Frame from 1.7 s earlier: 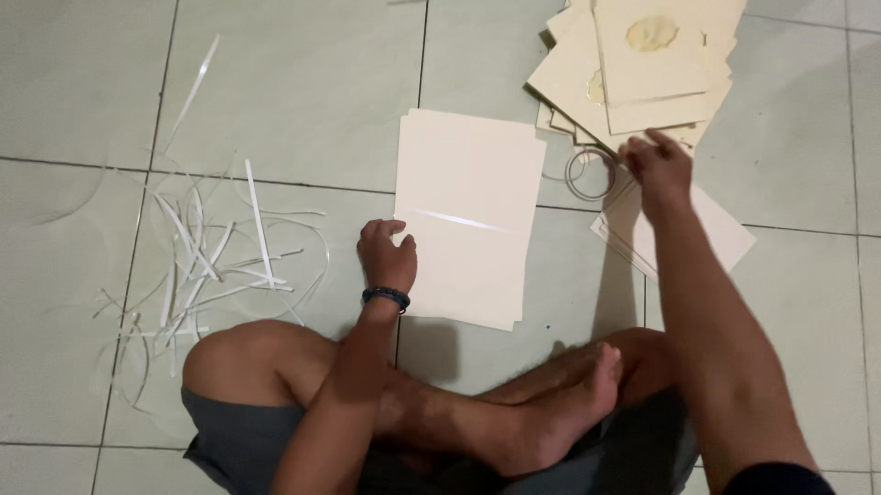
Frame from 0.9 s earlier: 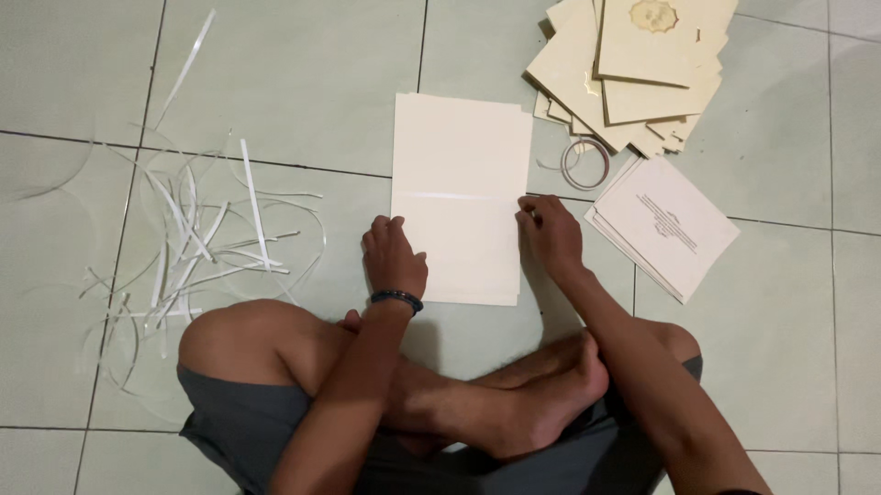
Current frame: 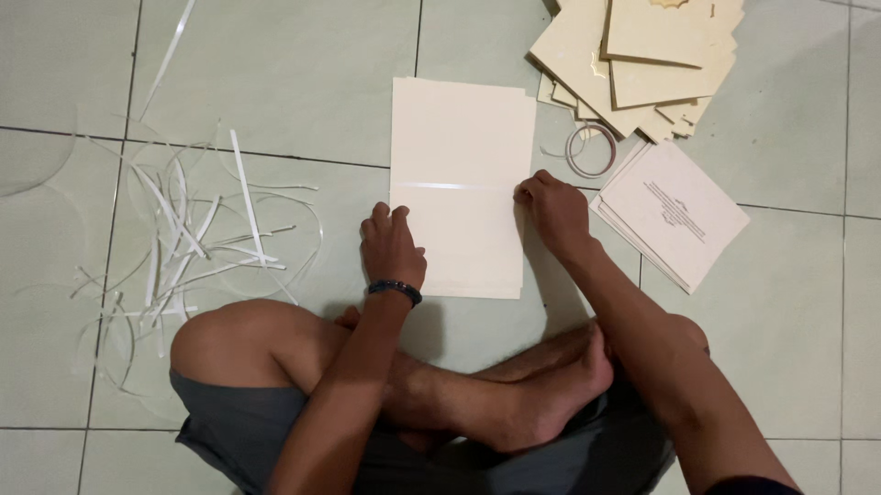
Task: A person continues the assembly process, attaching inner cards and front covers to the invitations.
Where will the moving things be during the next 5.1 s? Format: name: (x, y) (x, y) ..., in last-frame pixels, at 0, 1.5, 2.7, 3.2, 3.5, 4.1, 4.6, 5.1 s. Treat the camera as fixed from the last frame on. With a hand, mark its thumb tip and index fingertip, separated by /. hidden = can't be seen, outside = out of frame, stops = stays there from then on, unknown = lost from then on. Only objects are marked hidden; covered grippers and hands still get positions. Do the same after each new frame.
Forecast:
cream invitation cover with gold emblem: (461, 188) (461, 188) (461, 188) (461, 188) (456, 191) (453, 208) (466, 233) (462, 239)
left hand: (422, 259)/(405, 224) (423, 259)/(409, 225) (469, 281)/(457, 242) (464, 290)/(457, 240) (462, 290)/(455, 240) (466, 274)/(454, 229) (467, 276)/(463, 245) (458, 269)/(459, 229)
right hand: (528, 205)/(525, 203) (517, 216)/(514, 213) (380, 188)/(365, 152) (474, 169)/(488, 97) (481, 135)/(487, 81) (495, 172)/(478, 158) (466, 249)/(448, 191) (381, 231)/(387, 199)

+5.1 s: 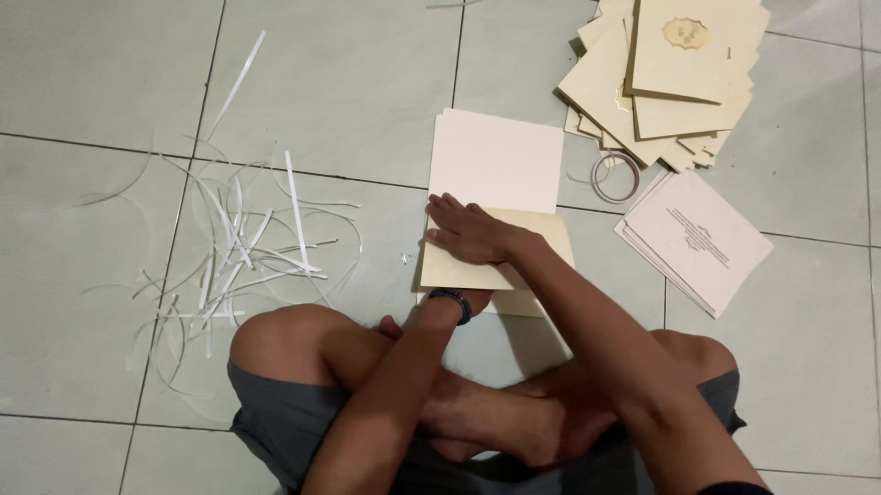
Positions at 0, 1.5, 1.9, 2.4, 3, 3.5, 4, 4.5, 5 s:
cream invitation cover with gold emblem: (496, 250) (489, 222) (494, 204) (492, 203) (503, 194) stops
white printed inner card: (699, 239) (699, 239) (699, 239) (707, 240) (570, 245) (498, 263) (492, 258) stops
left hand: (490, 280)/(491, 242) (498, 288)/(488, 236) (498, 287)/(487, 236) (489, 279)/(487, 238) (492, 247)/(472, 204) (444, 228)/(434, 222) (435, 220)/(432, 219) stops
right hand: (423, 239)/(426, 213) (561, 217)/(554, 211) (613, 200)/(610, 188) (720, 265)/(763, 285) (622, 240)/(633, 238) (553, 239)/(557, 251) (545, 239)/(550, 243) (545, 234)/(551, 242) (547, 230)/(550, 239)

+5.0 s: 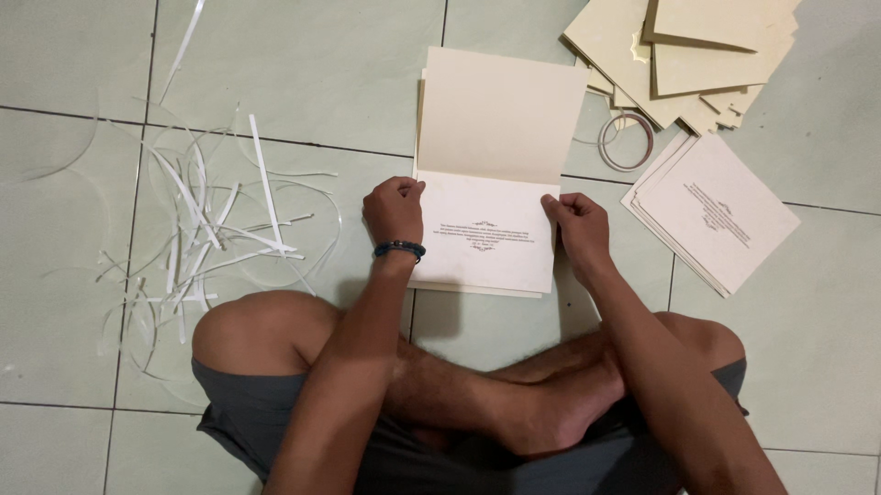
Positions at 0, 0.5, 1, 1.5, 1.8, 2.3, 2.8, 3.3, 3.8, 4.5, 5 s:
left hand: (419, 192)/(416, 194) (418, 191)/(414, 191) (418, 190)/(415, 192) (418, 192)/(415, 193) (417, 191)/(414, 192) (417, 191)/(414, 193) (415, 191)/(413, 191) (415, 192)/(413, 192) (416, 192)/(415, 193) (464, 223)/(466, 197) (470, 240)/(470, 209)
right hand: (544, 206)/(548, 216) (545, 206)/(551, 218) (544, 206)/(550, 217) (545, 206)/(550, 217) (544, 209)/(550, 218) (543, 207)/(549, 217) (544, 207)/(551, 216) (543, 205)/(550, 216) (542, 206)/(554, 219) (532, 234)/(518, 206) (566, 149)/(593, 127)

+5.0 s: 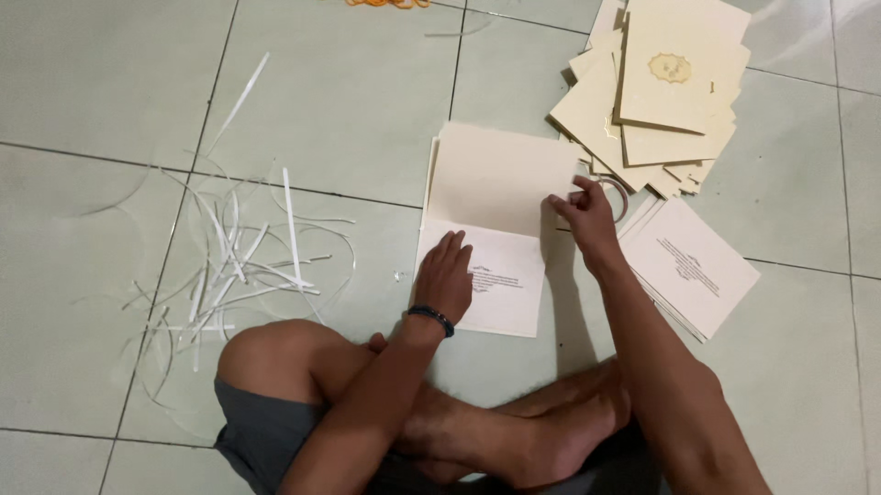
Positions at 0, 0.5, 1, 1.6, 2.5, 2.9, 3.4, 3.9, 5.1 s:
cream invitation cover with gold emblem: (489, 223) (528, 203) (488, 238) (481, 238) stops
white printed inner card: (483, 279) (476, 232) hidden hidden hidden hidden hidden hidden hidden
left hand: (469, 283)/(470, 255) (473, 282)/(458, 240) (462, 286)/(451, 238) (439, 262)/(439, 232) (435, 263)/(439, 240) (432, 261)/(440, 240) (444, 261)/(450, 234) (508, 303)/(492, 257) (502, 301)/(513, 261)
right hand: (553, 205)/(575, 190) (653, 234)/(584, 215) (500, 277)/(513, 226) (478, 273)/(498, 228) (474, 265)/(494, 228) (473, 265)/(494, 228) (472, 268)/(494, 228) (523, 260)/(511, 231) (523, 186)/(531, 190)

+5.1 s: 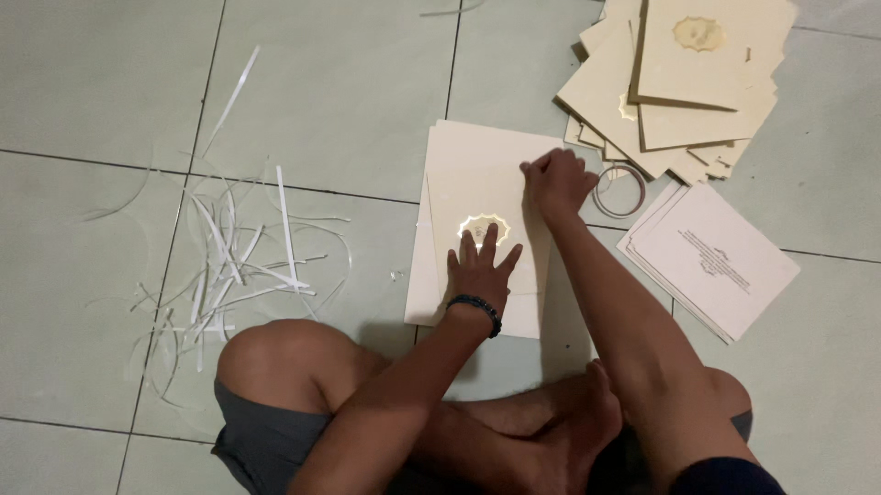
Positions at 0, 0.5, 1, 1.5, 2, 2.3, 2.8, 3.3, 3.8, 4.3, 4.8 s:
cream invitation cover with gold emblem: (483, 231) (485, 229) (485, 225) (502, 236) (642, 106) (675, 70) stops
left hand: (506, 300)/(519, 257) (508, 298)/(518, 254) (496, 280)/(480, 256) (463, 245)/(411, 228) (444, 254)/(443, 232) (432, 270)/(424, 252) (442, 257)/(434, 240) (420, 257)/(420, 234) (422, 254)/(417, 232) (433, 253)/(426, 234) (477, 319)/(470, 277)
right hand: (530, 175)/(539, 179) (542, 289)/(553, 292) (536, 295)/(544, 263) (577, 269)/(576, 240) (725, 146)/(742, 117) (716, 165)/(724, 156) (552, 258)/(554, 247) (552, 253)/(554, 253) (552, 253)/(555, 255) (553, 256)/(553, 256) (554, 252)/(558, 247)

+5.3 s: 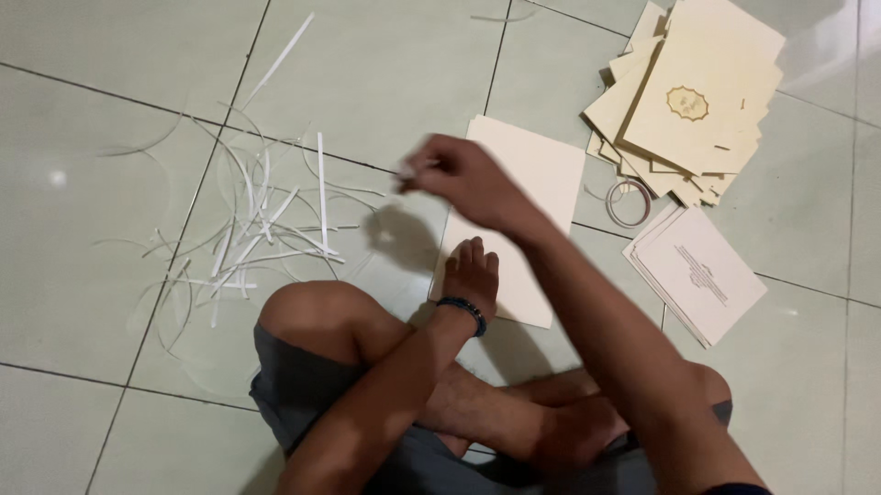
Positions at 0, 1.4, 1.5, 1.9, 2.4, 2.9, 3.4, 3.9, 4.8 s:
cream invitation cover with gold emblem: (513, 213) (508, 220) (510, 233) (514, 231) (505, 257) (510, 262) (513, 265) (503, 249) (511, 222)
left hand: (485, 304)/(489, 267) (486, 308)/(500, 261) (487, 310)/(500, 259) (491, 311)/(500, 256) (511, 303)/(489, 283) (512, 301)/(492, 256) (532, 303)/(496, 259) (503, 310)/(484, 278) (487, 294)/(490, 253)
right hand: (412, 191)/(407, 182) (555, 161)/(554, 163) (550, 156)/(552, 183) (523, 233)/(507, 208) (481, 249)/(488, 224) (494, 246)/(486, 224) (478, 239)/(469, 219) (541, 288)/(535, 229) (708, 304)/(762, 343)

